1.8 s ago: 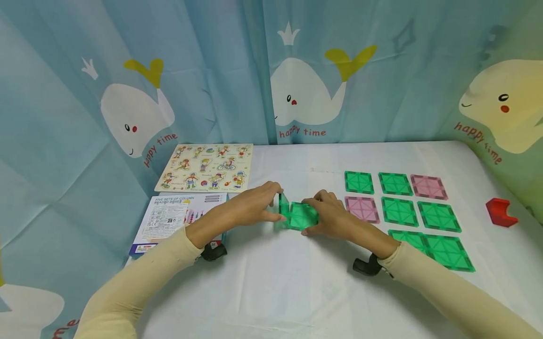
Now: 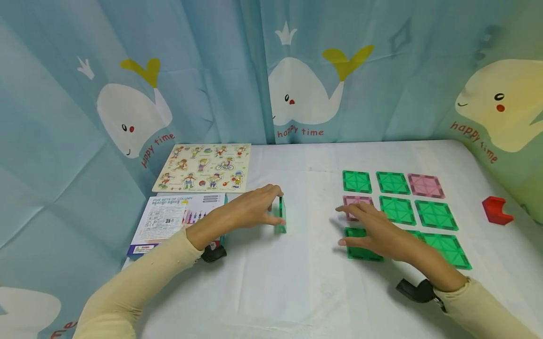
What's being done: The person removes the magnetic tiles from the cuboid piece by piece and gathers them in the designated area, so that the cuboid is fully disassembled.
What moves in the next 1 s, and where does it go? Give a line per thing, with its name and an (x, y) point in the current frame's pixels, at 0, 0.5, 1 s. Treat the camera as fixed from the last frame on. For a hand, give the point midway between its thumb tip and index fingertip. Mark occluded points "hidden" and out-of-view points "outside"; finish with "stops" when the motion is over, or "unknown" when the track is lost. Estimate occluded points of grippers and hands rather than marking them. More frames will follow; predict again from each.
right hand: (347, 229) (294, 215) (290, 213)

